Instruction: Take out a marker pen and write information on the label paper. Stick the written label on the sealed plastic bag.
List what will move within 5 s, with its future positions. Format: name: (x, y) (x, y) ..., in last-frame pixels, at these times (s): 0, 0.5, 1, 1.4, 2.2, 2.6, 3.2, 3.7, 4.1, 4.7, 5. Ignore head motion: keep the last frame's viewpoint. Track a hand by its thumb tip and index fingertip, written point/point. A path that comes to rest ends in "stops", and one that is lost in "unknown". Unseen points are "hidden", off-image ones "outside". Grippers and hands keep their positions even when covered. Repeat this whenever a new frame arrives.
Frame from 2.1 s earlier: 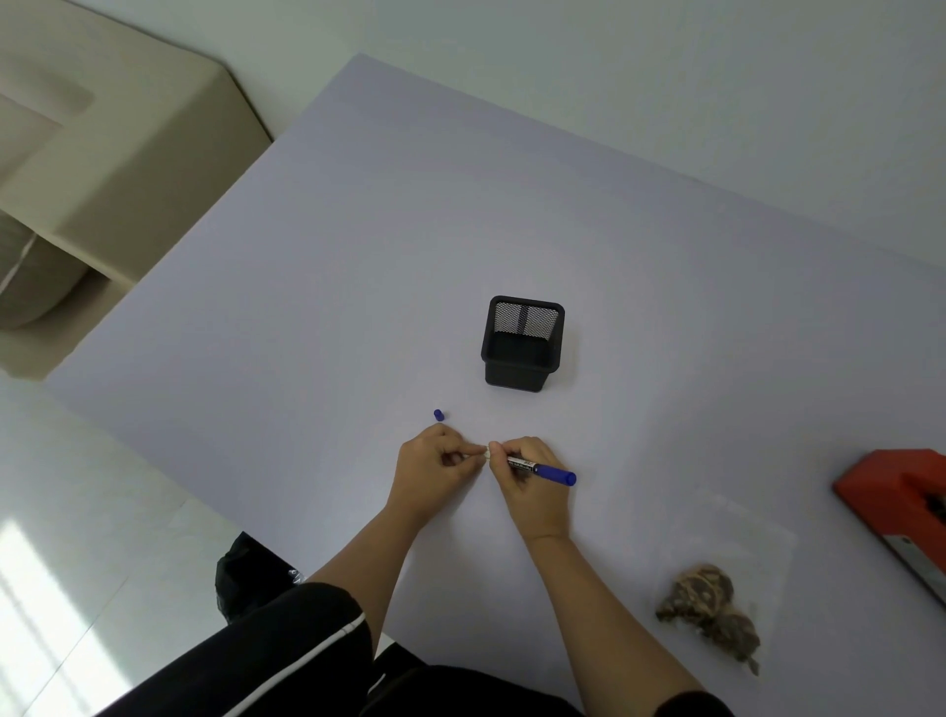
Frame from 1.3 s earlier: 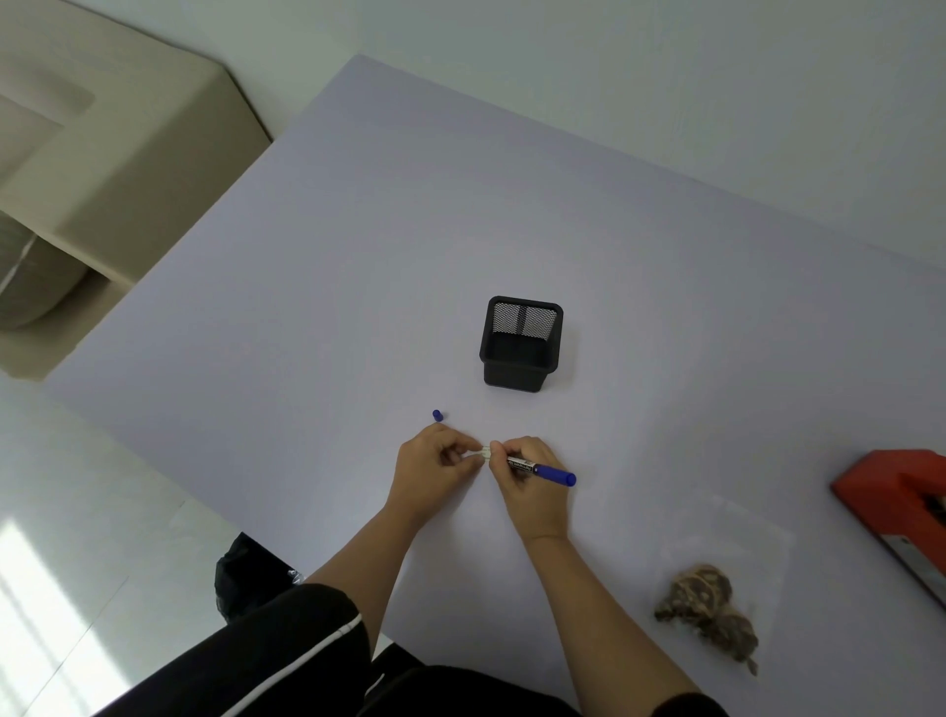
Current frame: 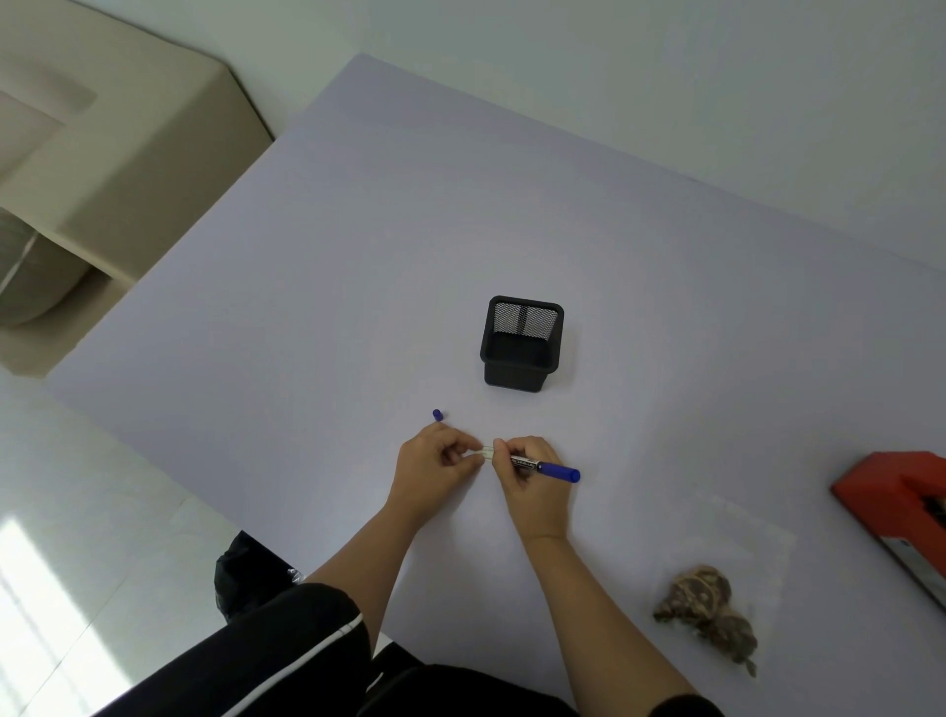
blue marker pen: (537, 466) (552, 449) (623, 444) (631, 435) (621, 441) (610, 433) (595, 314) (516, 338) (530, 335) stops
small blue marker cap: (438, 415) (438, 415) hidden hidden (524, 438) (521, 430) (522, 342) hidden hidden hidden hidden
left hand: (480, 451)/(479, 446) (478, 452)/(475, 450) (458, 427)/(455, 410) (444, 422)/(452, 416) (509, 432)/(520, 428) (504, 419)/(520, 424) (494, 330)/(506, 321) (480, 340)/(485, 335) (450, 382)/(451, 370) (479, 440)/(478, 446) (479, 432)/(490, 423)
right hand: (499, 444)/(501, 458) (513, 432)/(518, 450) (605, 418)/(578, 430) (612, 408)/(600, 426) (597, 415)/(590, 435) (576, 409)/(581, 434) (631, 286)/(635, 281) (525, 312)/(531, 296) (611, 381)/(616, 371) (500, 438)/(497, 439) (507, 439)/(503, 432)

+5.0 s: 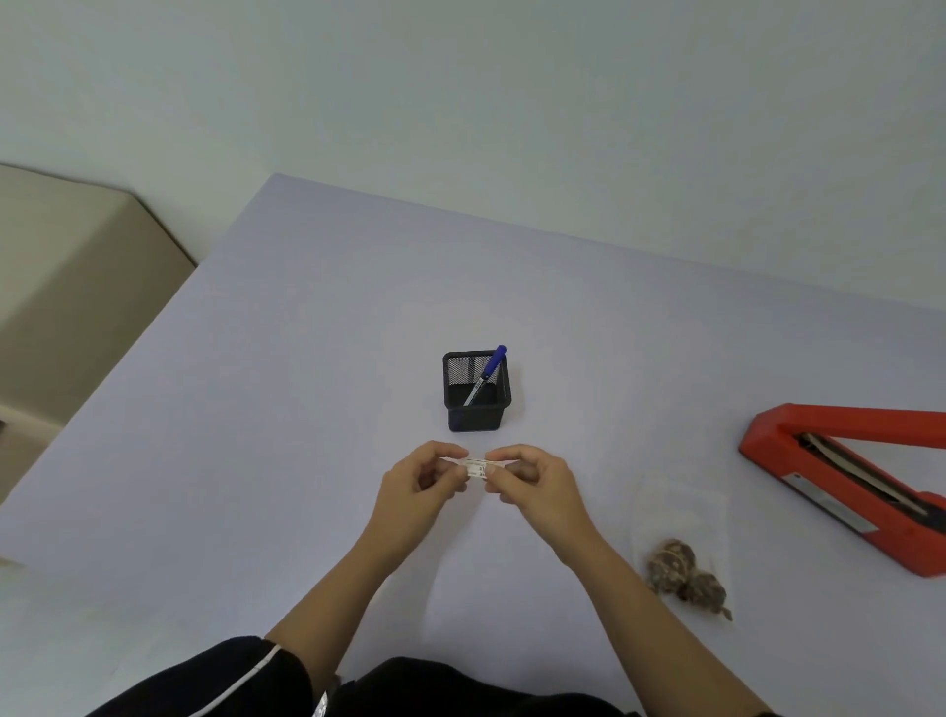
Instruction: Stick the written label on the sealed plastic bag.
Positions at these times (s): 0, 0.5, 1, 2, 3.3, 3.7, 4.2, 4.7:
small white written label: (476, 469) (485, 473) (483, 473) (492, 476) (505, 490) (498, 497) (500, 484) (425, 487)
left hand: (462, 469)/(470, 458) (469, 479)/(474, 459) (468, 476)/(474, 459) (480, 486)/(476, 469) (480, 491)/(493, 492) (473, 491)/(488, 493) (466, 483)/(480, 485) (400, 488)/(408, 492)
right hand: (488, 468)/(483, 462) (493, 470)/(486, 463) (498, 470)/(491, 461) (507, 472)/(499, 463) (517, 486)/(507, 471) (510, 493)/(499, 485) (505, 492)/(506, 488) (491, 482)/(494, 482)

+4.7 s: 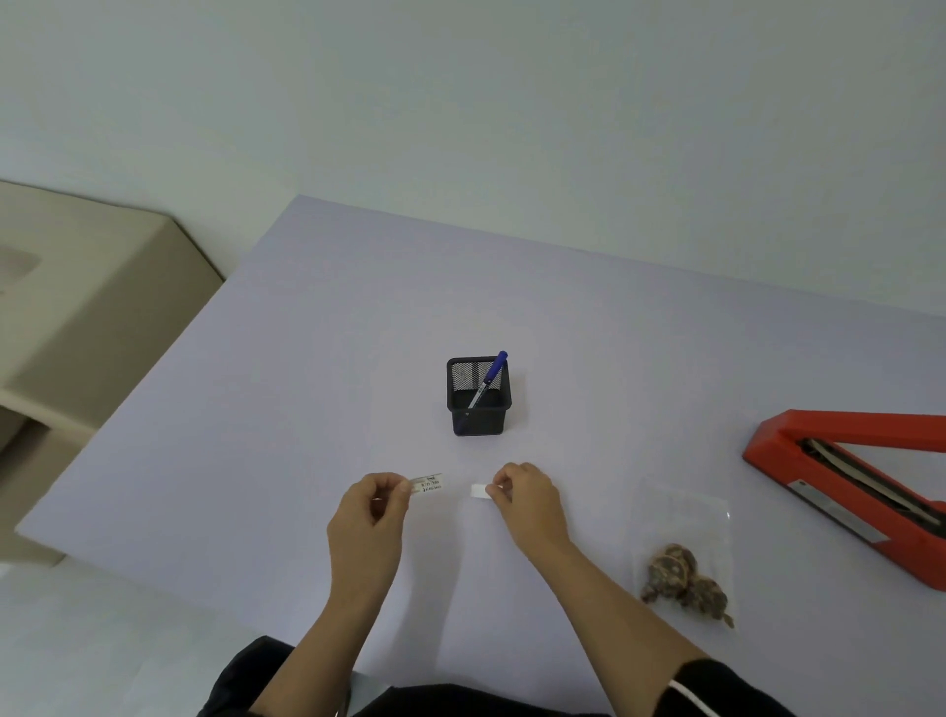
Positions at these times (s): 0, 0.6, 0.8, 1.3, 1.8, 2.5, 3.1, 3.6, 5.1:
small white written label: (426, 483) (547, 460) (657, 493) (686, 523) (693, 527) (689, 527) (691, 527) (691, 527) (685, 521)
left hand: (402, 483)/(409, 487) (525, 456)/(532, 459) (632, 482)/(636, 484) (670, 508)/(672, 514) (674, 512)/(672, 513) (658, 549)/(664, 528) (679, 545)/(670, 528) (694, 542)/(673, 519) (662, 532)/(627, 515)
right hand: (493, 484)/(496, 484) (636, 499)/(627, 490) (715, 536)/(707, 524) (718, 535)/(712, 522) (704, 529)/(712, 520) (713, 539)/(700, 526) (705, 562)/(697, 543) (704, 556)/(701, 523) (707, 558)/(724, 545)

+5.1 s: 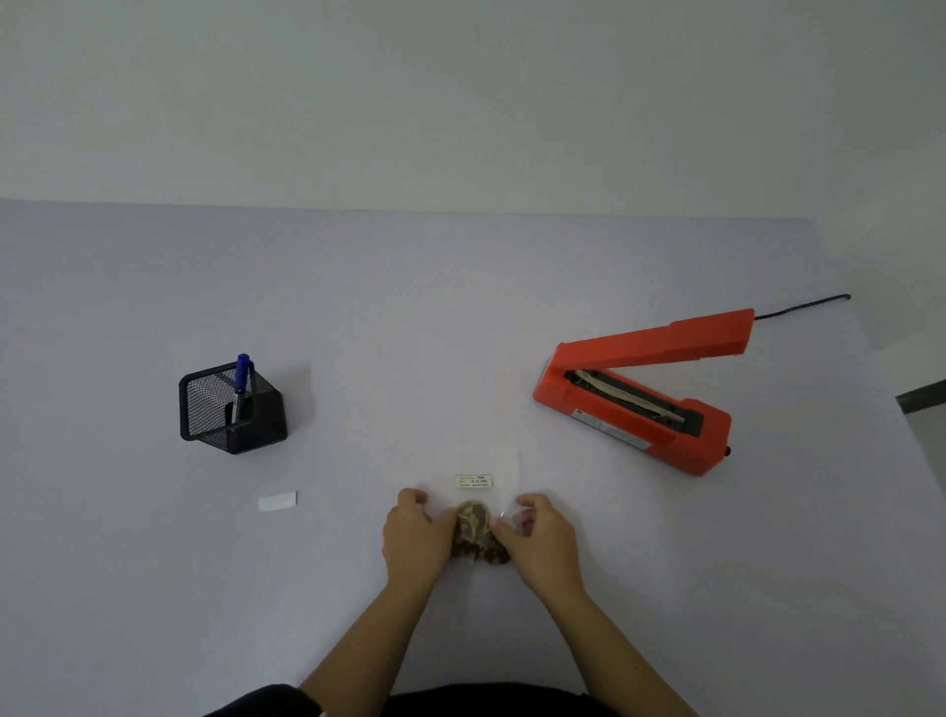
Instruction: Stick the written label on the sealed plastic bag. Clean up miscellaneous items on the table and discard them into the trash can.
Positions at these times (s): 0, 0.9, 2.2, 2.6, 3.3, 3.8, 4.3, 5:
blue marker pen: (239, 393) (239, 393) (303, 323) (362, 209) (356, 196) stops
small white written label: (473, 482) (427, 233) stops
white label backing strip: (276, 501) (276, 501) (276, 501) (276, 501) (276, 501) hidden hidden outside
clear bag of dried mushrooms: (479, 517) (426, 253) stops
black mesh pen holder: (232, 408) hidden (290, 332) (348, 221) (350, 209) stops
left hand: (449, 501)/(421, 491) (410, 260)/(391, 241) (315, 312)/(242, 278) (376, 212)/(315, 190) (320, 345)/(319, 328) (287, 500)/(290, 485) (276, 491)/(276, 495) outside
right hand: (488, 515)/(513, 494) (431, 264)/(457, 243) (368, 374)/(401, 344) (379, 372)/(408, 352) (374, 376)/(412, 355) (332, 478)/(354, 450) (327, 475)/(353, 457) outside/(76, 690)

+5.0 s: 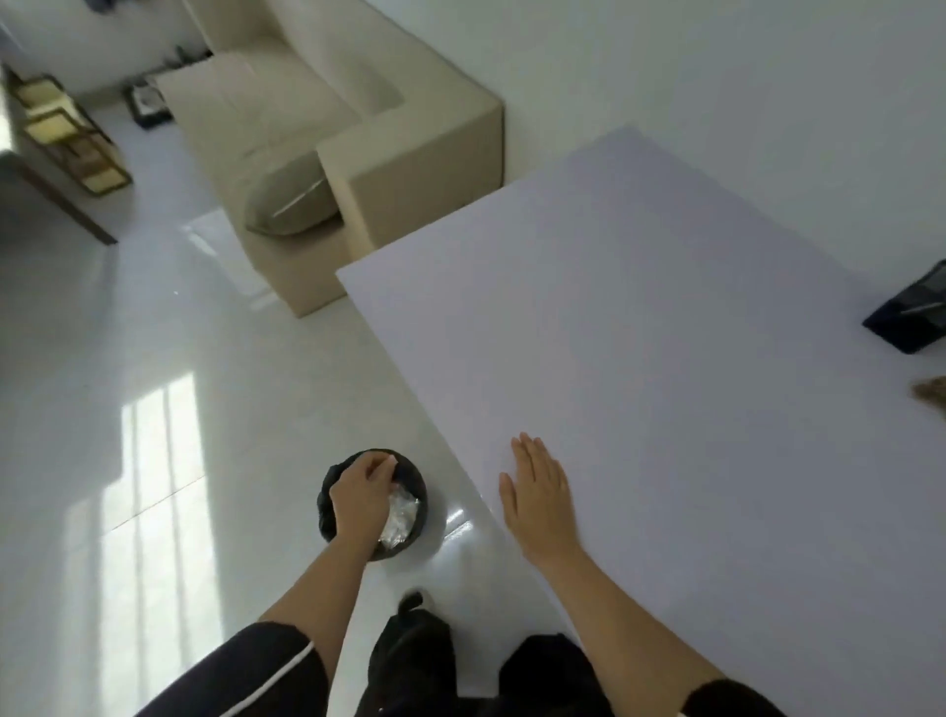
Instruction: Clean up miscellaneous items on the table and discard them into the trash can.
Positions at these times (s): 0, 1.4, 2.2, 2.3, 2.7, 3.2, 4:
trash can with black liner: (374, 504) (368, 507) (333, 564) hidden hidden hidden hidden
left hand: (380, 463)/(388, 465) (336, 493)/(340, 486) (550, 445)/(562, 416) (680, 508)/(691, 472) outside outside outside
right hand: (494, 472)/(502, 450) (400, 493)/(417, 474) (641, 507)/(694, 491) (805, 617)/(877, 616) outside outside outside

